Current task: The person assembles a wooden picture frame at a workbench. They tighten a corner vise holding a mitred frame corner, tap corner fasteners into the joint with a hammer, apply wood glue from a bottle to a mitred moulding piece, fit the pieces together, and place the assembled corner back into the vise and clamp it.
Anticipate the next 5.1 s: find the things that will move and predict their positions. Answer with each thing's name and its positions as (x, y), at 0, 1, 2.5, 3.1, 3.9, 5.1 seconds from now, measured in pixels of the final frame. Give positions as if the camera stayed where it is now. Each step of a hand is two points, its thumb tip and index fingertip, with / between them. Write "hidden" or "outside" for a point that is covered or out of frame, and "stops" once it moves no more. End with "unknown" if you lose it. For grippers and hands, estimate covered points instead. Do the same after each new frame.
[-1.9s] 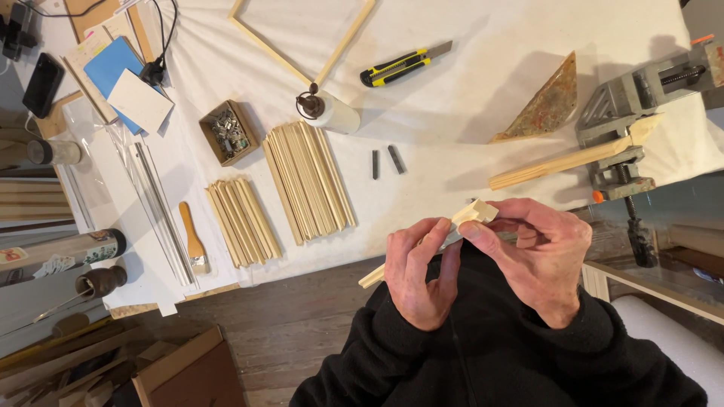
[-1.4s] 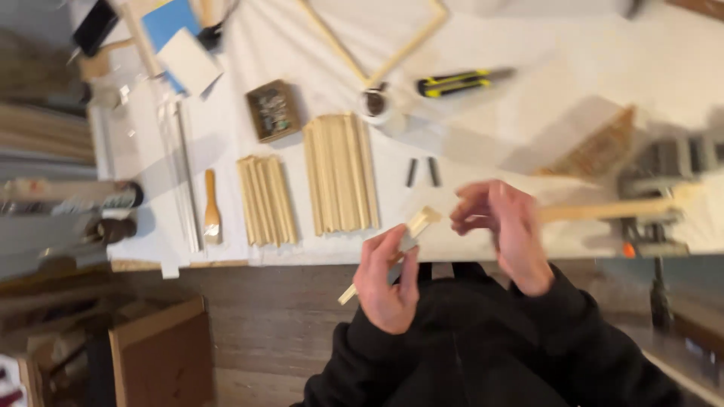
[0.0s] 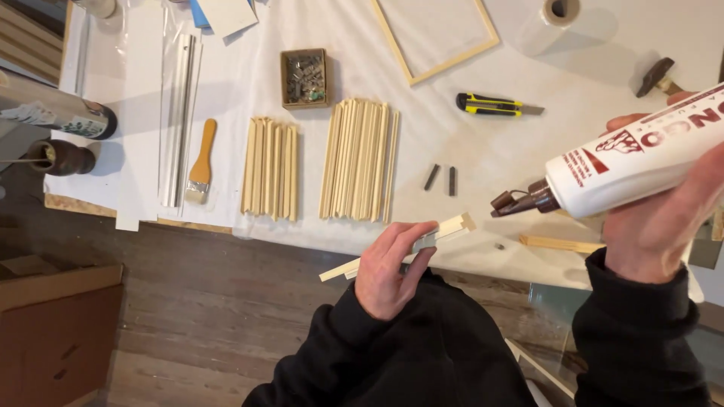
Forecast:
white glue bottle with brown nozzle: (633, 161) (629, 184) (631, 190) (618, 158) (454, 80) (470, 90)
long mitred wooden moulding: (396, 246) (405, 258) (406, 263) (400, 263) (314, 268) (502, 286)
short mitred wooden moulding: (409, 249) (422, 263) (423, 267) (417, 266) (329, 268) (517, 298)
left hand: (432, 250)/(431, 223) (448, 265)/(453, 231) (449, 268)/(456, 236) (439, 271)/(446, 239) (352, 265)/(347, 235) (532, 313)/(559, 279)
right hand: (723, 175)/(665, 126) (715, 190)/(659, 149) (708, 186)/(671, 136) (694, 158)/(671, 113) (434, 98)/(436, 93) (616, 316)/(599, 292)

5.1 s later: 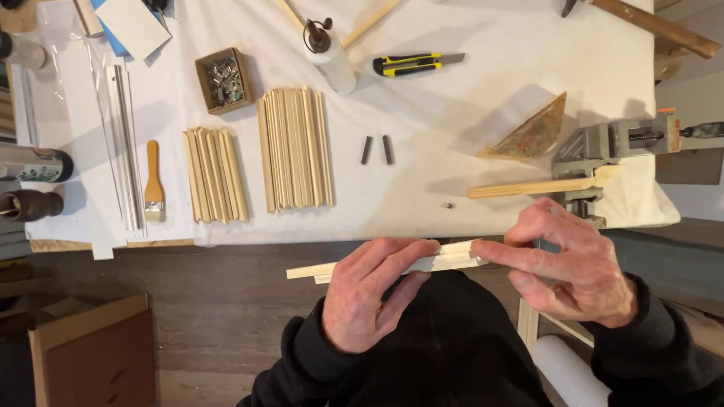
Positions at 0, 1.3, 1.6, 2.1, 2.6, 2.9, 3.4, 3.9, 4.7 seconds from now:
long mitred wooden moulding: (385, 259) (418, 283) (420, 285) (420, 284) (413, 283) stops
short mitred wooden moulding: (400, 268) (435, 292) (437, 294) (437, 293) (433, 291) (428, 289) (429, 286) stops
left hand: (423, 279)/(432, 241) (459, 301)/(469, 266) (461, 304)/(471, 268) (461, 304)/(470, 267) (457, 291)/(462, 256) stops
right hand: (514, 264)/(481, 244) (559, 280)/(537, 257) (564, 279)/(541, 253) (584, 291)/(554, 277) (557, 294)/(536, 261) (537, 298)/(521, 265) (545, 293)/(530, 257) (543, 277)/(530, 242) (567, 297)/(547, 255)

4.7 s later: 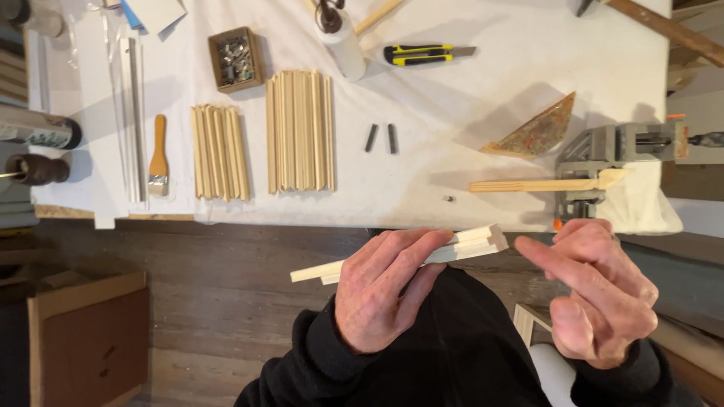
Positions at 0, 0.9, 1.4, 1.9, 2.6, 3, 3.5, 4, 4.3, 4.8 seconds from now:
long mitred wooden moulding: (395, 254) (396, 250) (398, 252) (396, 252) (401, 254) (405, 259) (413, 264) (431, 266) (430, 268) (416, 279)
short mitred wooden moulding: (414, 262) (414, 259) (417, 260) (414, 261) (420, 263) (423, 267) (432, 273) (447, 276) (446, 275) (429, 288)
left hand: (437, 268)/(443, 229) (439, 265)/(445, 226) (442, 267)/(448, 228) (442, 266)/(446, 227) (446, 268)/(450, 229) (451, 274)/(456, 235) (458, 279)/(465, 241) (466, 287)/(477, 247) (461, 275)/(467, 242) (440, 291)/(442, 261)
right hand: (547, 279)/(531, 237) (529, 298)/(513, 231) (544, 289)/(521, 226) (541, 296)/(521, 231) (565, 313)/(525, 239) (558, 299)/(521, 230) (579, 301)/(531, 232) (606, 315)/(548, 236) (569, 275)/(520, 258) (498, 229)/(489, 220)

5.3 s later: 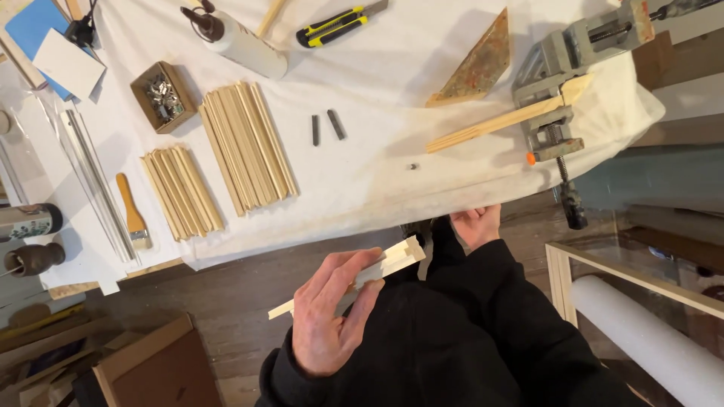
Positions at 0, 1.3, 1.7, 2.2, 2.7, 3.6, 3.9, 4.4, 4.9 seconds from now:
long mitred wooden moulding: (342, 279) (429, 259) (582, 189) (624, 126) (622, 106) outside outside (567, 3) (564, 9)
short mitred wooden moulding: (358, 284) (439, 258) (562, 201) (614, 148) (622, 141) (508, 123) (512, 119) stops
rusty triangular plate: (477, 70) (477, 70) (477, 70) (477, 70) (477, 70) (477, 70) (477, 70) (498, 61) (543, 66)
left hand: (377, 282)/(373, 249) (475, 266)/(481, 234) (624, 191)/(643, 155) (677, 154)/(715, 123) (671, 158)/(714, 132) (542, 109)/(537, 104) (552, 109)/(543, 99) (501, 54)/(501, 33) (539, 58)/(541, 29)
right hand: (491, 185)/(480, 193) (544, 235)/(547, 239) outside/(716, 177) outside (634, 111)/(584, 98) outside (573, 3)/outside (569, 8)/outside (575, 7)/outside

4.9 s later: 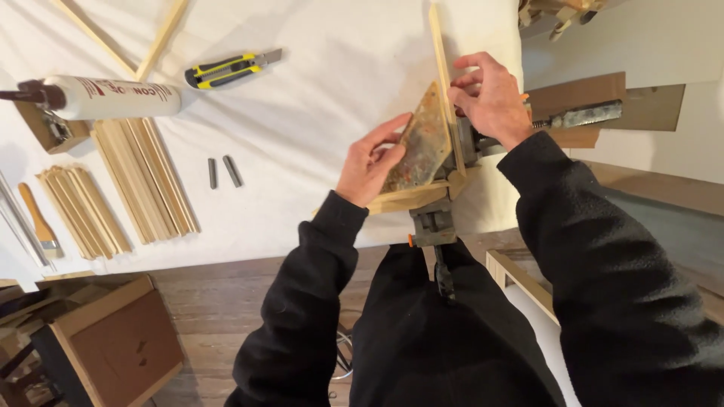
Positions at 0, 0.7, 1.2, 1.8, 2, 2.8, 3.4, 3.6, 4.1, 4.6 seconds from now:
rusty triangular plate: (421, 145) (431, 145) (433, 143) (423, 158) (423, 159) (423, 159) (428, 152) stops
left hand: (402, 149)/(407, 119) (414, 148)/(420, 117) (415, 149)/(415, 118) (357, 216)/(368, 190) (358, 217)/(368, 191) (357, 216)/(368, 192) (370, 212)/(383, 198) (389, 216)/(405, 202) (413, 212)/(423, 203) (416, 213)/(421, 207)
right hand: (452, 91)/(457, 66) (452, 86)/(457, 62) (456, 84)/(458, 62) (436, 183)/(408, 151) (437, 182)/(408, 153) (435, 172)/(400, 153) (497, 224)/(492, 212) (454, 291)/(464, 264) (437, 294)/(452, 281) (441, 287)/(438, 280)

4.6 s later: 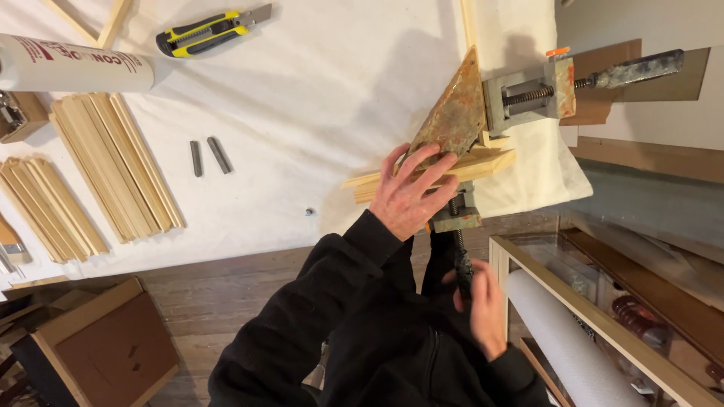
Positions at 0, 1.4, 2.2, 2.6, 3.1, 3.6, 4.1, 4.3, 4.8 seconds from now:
long mitred wooden moulding: (473, 47) (473, 47) (473, 47) (473, 47) (472, 31) (475, 27) (480, 24) (479, 24) (472, 23)
left hand: (443, 188)/(450, 180) (451, 188)/(453, 178) (456, 189)/(454, 177) (476, 196)/(485, 158) (477, 184)/(484, 137) (478, 182)/(486, 135) (479, 179)/(488, 133) (479, 178)/(488, 133) (472, 175)/(482, 132)
right hand: (469, 273)/(464, 265) (478, 266)/(458, 263) (477, 265)/(447, 264) (537, 104)/(539, 94) (483, 8)/outside (473, 2)/outside outside (479, 1)/outside (594, 75)/(601, 34)

